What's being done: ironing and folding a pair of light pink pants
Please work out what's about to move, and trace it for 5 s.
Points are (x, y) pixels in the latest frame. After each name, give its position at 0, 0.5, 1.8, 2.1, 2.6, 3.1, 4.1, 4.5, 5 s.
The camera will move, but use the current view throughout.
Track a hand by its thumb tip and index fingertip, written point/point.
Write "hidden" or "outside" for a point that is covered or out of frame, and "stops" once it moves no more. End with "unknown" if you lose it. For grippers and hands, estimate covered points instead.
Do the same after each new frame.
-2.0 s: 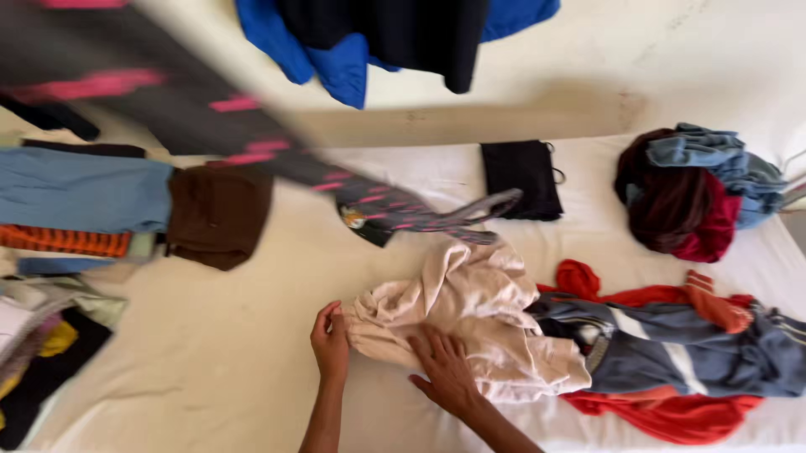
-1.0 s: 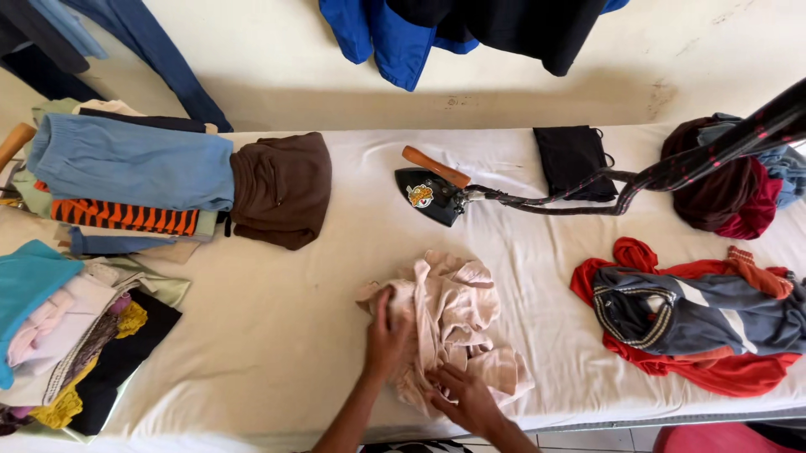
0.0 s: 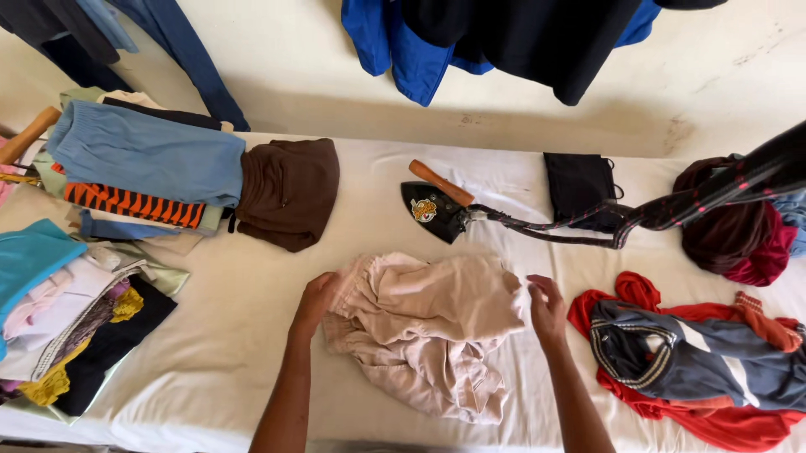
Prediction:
light pink shorts: (428, 327) (428, 328) (417, 303) (419, 305) (417, 304) (413, 294) (419, 297) (418, 301) (413, 324)
left hand: (339, 277)/(344, 281) (381, 254)/(378, 264) (343, 262)/(322, 244) (326, 268)/(309, 248) (336, 308)/(329, 287) (335, 317)/(321, 290) (330, 310)/(326, 287) (328, 310)/(326, 289) (324, 334)/(322, 318)
right hand: (528, 286)/(525, 275) (494, 302)/(497, 307) (482, 297)/(489, 299) (518, 273)/(522, 274) (479, 358)/(483, 363) (478, 352)/(490, 358) (482, 350)/(502, 314) (496, 360)/(506, 325) (491, 450)/(476, 410)

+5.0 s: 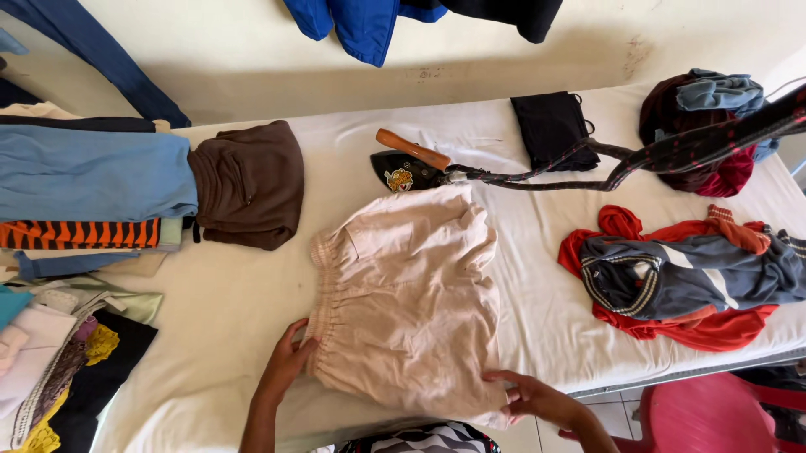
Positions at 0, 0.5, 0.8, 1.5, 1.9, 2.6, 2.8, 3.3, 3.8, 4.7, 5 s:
light pink shorts: (407, 305) (411, 306) (417, 304) (403, 280) (397, 272) (406, 281) (409, 271) (405, 264) (415, 263) stops
black iron with wooden handle: (409, 166) (409, 166) (409, 166) (397, 157) (387, 126) stops
left hand: (318, 335)/(312, 317) (314, 293)/(305, 283) (346, 237)/(327, 225) (338, 226)/(334, 228) (334, 222)/(332, 223) (329, 217)/(332, 212) (331, 206)/(333, 204) (320, 197)/(325, 193) (424, 173)/(414, 169) (442, 156)/(441, 146) (440, 153)/(440, 151)
right hand: (504, 411)/(483, 375) (511, 299)/(503, 304) (482, 229)/(494, 216) (415, 148)/(408, 124) (407, 129)/(392, 96) (464, 183)/(466, 184) (474, 155)/(476, 165) (462, 169)/(467, 165) (475, 229)/(487, 231) (480, 232)/(487, 215) (502, 224)/(506, 206)

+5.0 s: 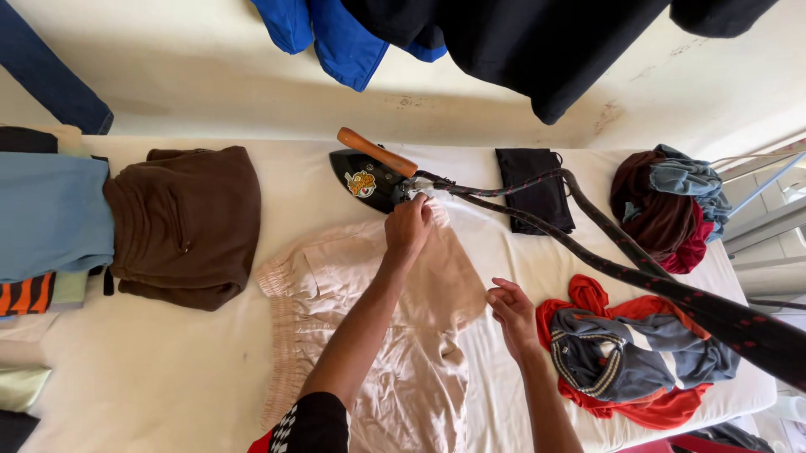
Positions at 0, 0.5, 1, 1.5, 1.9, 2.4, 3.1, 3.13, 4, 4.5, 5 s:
light pink shorts: (393, 333) (391, 333) (390, 328) (391, 331) (390, 330) (397, 329) (400, 330) (400, 329) (380, 330) stops
left hand: (426, 210)/(426, 206) (429, 208)/(429, 203) (425, 206)/(426, 199) (426, 204)/(429, 199) (425, 205)/(426, 201) (427, 206)/(428, 200) (439, 245)/(443, 223) (438, 244)/(441, 221) (373, 258)/(374, 233) (330, 257)/(326, 235) (349, 290)/(351, 261)
right hand: (487, 300)/(492, 279) (462, 303)/(466, 298) (484, 290)/(488, 289) (469, 306)/(466, 309) (487, 295)/(486, 302) (483, 303)/(492, 276) (444, 294)/(451, 270) (442, 293)/(451, 269) (427, 287)/(447, 261) (393, 254)/(398, 232) (388, 252)/(396, 226)

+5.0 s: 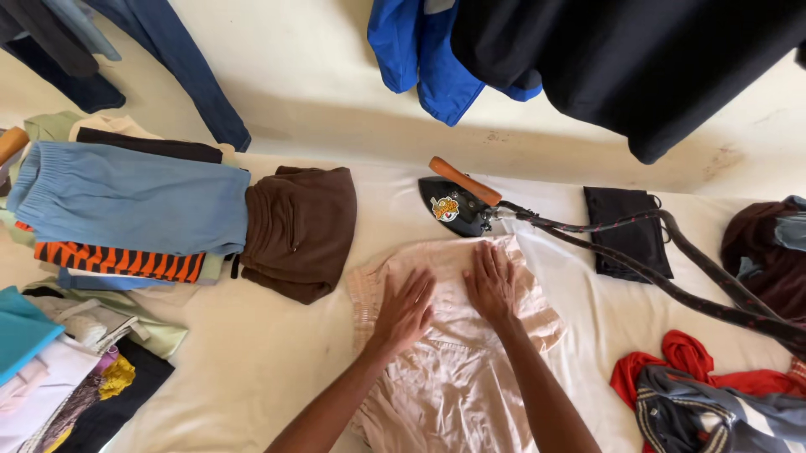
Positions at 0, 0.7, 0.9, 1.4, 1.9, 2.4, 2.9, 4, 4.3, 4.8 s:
light pink shorts: (447, 346) (448, 360) (450, 377) (453, 379) (452, 384) (450, 376) (450, 376) (451, 367) stops
left hand: (425, 301)/(430, 274) (407, 354)/(409, 324) (402, 365)/(401, 335) (367, 417)/(350, 386) (364, 408)/(351, 380) (370, 350)/(352, 330) (373, 354)/(353, 329) (364, 353)/(350, 333) (365, 354)/(355, 332) (367, 344)/(359, 324)
right hand: (464, 272)/(474, 248) (465, 375)/(470, 342) (476, 388)/(480, 358) (545, 416)/(541, 402) (552, 407)/(550, 414) (539, 424)/(534, 402) (526, 417)/(528, 387) (563, 397)/(553, 391) (553, 398)/(550, 388) (535, 397)/(531, 380)

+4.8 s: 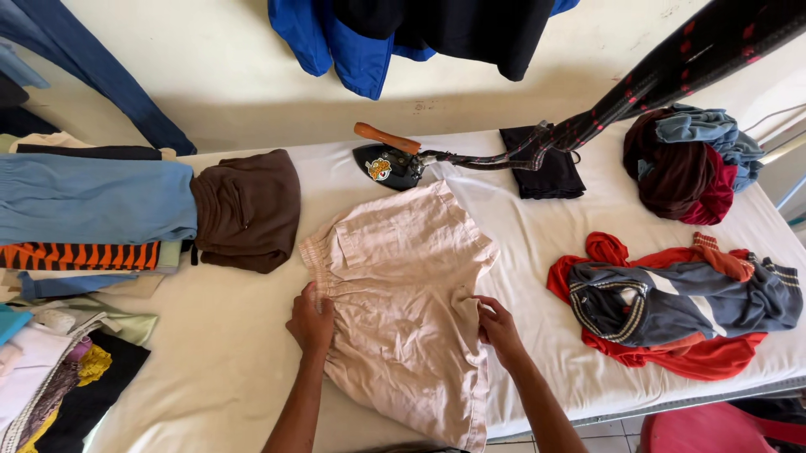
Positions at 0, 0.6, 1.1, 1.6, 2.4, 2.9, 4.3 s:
left hand: (324, 298)/(314, 283) (323, 302)/(316, 284) (318, 303)/(312, 285) (315, 296)/(308, 281) (314, 350)/(302, 324) (311, 348)/(303, 320) (312, 340)/(307, 305)
right hand: (478, 310)/(474, 298) (496, 302)/(491, 295) (504, 305)/(497, 303) (495, 313)/(496, 301) (474, 352)/(484, 359) (495, 372)/(493, 370) (499, 366)/(499, 338)

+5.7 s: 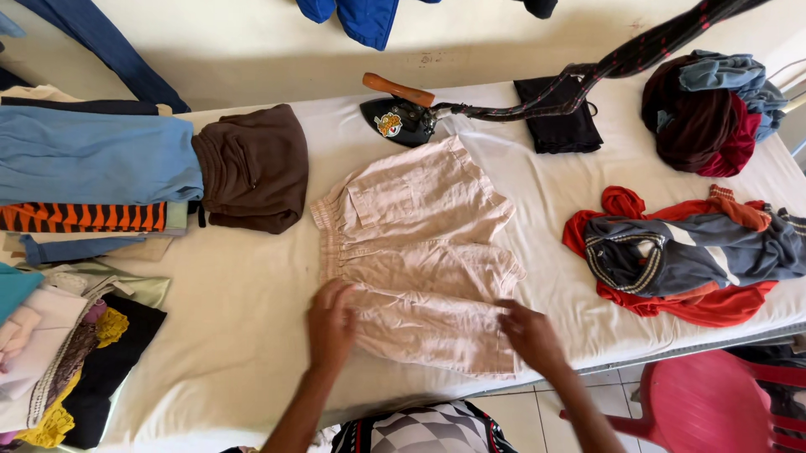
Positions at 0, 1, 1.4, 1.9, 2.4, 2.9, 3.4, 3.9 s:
left hand: (349, 309)/(353, 285) (403, 320)/(409, 292) (389, 348)/(391, 338) (396, 336)/(394, 332) (391, 363)/(392, 351) (404, 371)/(398, 365) (402, 372)/(394, 362) (385, 370)/(382, 361)
right hand: (495, 328)/(488, 310) (419, 341)/(413, 312) (438, 349)/(437, 347) (426, 354)/(426, 345) (419, 370)/(424, 367) (450, 354)/(449, 354) (494, 335)/(503, 314) (504, 325)/(507, 317)

